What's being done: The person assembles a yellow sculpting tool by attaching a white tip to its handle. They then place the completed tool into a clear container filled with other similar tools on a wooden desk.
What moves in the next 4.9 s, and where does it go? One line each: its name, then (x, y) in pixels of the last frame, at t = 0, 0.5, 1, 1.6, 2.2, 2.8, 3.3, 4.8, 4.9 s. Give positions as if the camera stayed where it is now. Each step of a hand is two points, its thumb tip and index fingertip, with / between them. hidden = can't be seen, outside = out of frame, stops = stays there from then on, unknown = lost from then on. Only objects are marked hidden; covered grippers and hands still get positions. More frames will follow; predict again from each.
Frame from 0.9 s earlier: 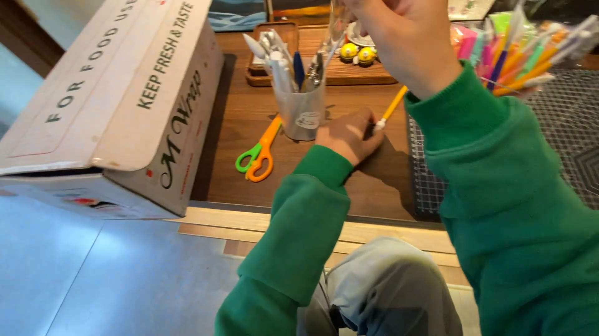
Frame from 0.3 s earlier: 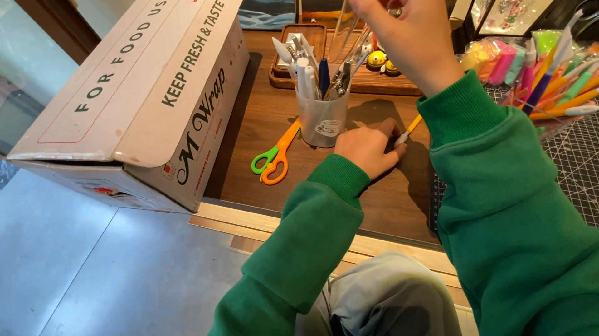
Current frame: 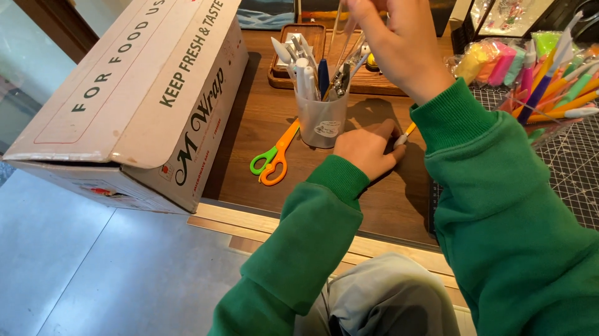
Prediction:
yellow sculpting tool with white tips: (411, 128) (412, 127) (419, 118) (422, 142) (389, 171) (390, 168) (390, 175) hidden hidden
clear acrylic rolling pin: (341, 42) (336, 48) (367, 96) stops
frosted white cup of pens and tools: (322, 117) (322, 117) (322, 117) (334, 122) (336, 142) stops
left hand: (402, 146)/(389, 138) (404, 146)/(391, 138) (401, 146)/(389, 139) (397, 158)/(389, 157) (350, 187)/(353, 184) (352, 186)/(354, 182) (347, 190)/(352, 181) (436, 212)/(423, 184) (436, 212)/(423, 185)
right hand: (351, 1)/(350, 17) (337, 26)/(340, 39) outside/(351, 8) (390, 23)/(347, 66) (378, 86)/(362, 97) (334, 114)/(338, 107) (364, 67)/(362, 61) unknown

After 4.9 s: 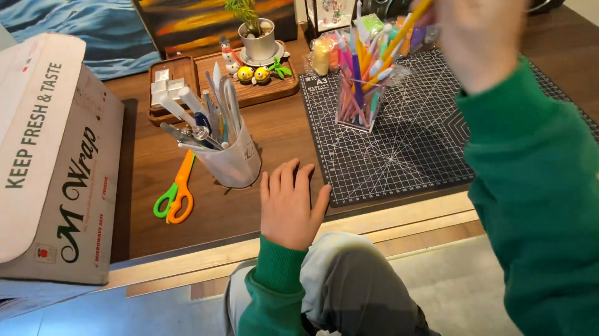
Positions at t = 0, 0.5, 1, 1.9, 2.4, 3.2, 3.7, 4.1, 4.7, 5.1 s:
yellow sculpting tool with white tips: hidden (377, 42) (359, 59) hidden hidden hidden hidden hidden hidden hidden
clear square container of colorful sculpting tools: (359, 101) (359, 101) (359, 101) (358, 100) (357, 102) (359, 101) (285, 134) (276, 135) (277, 143) (285, 138)

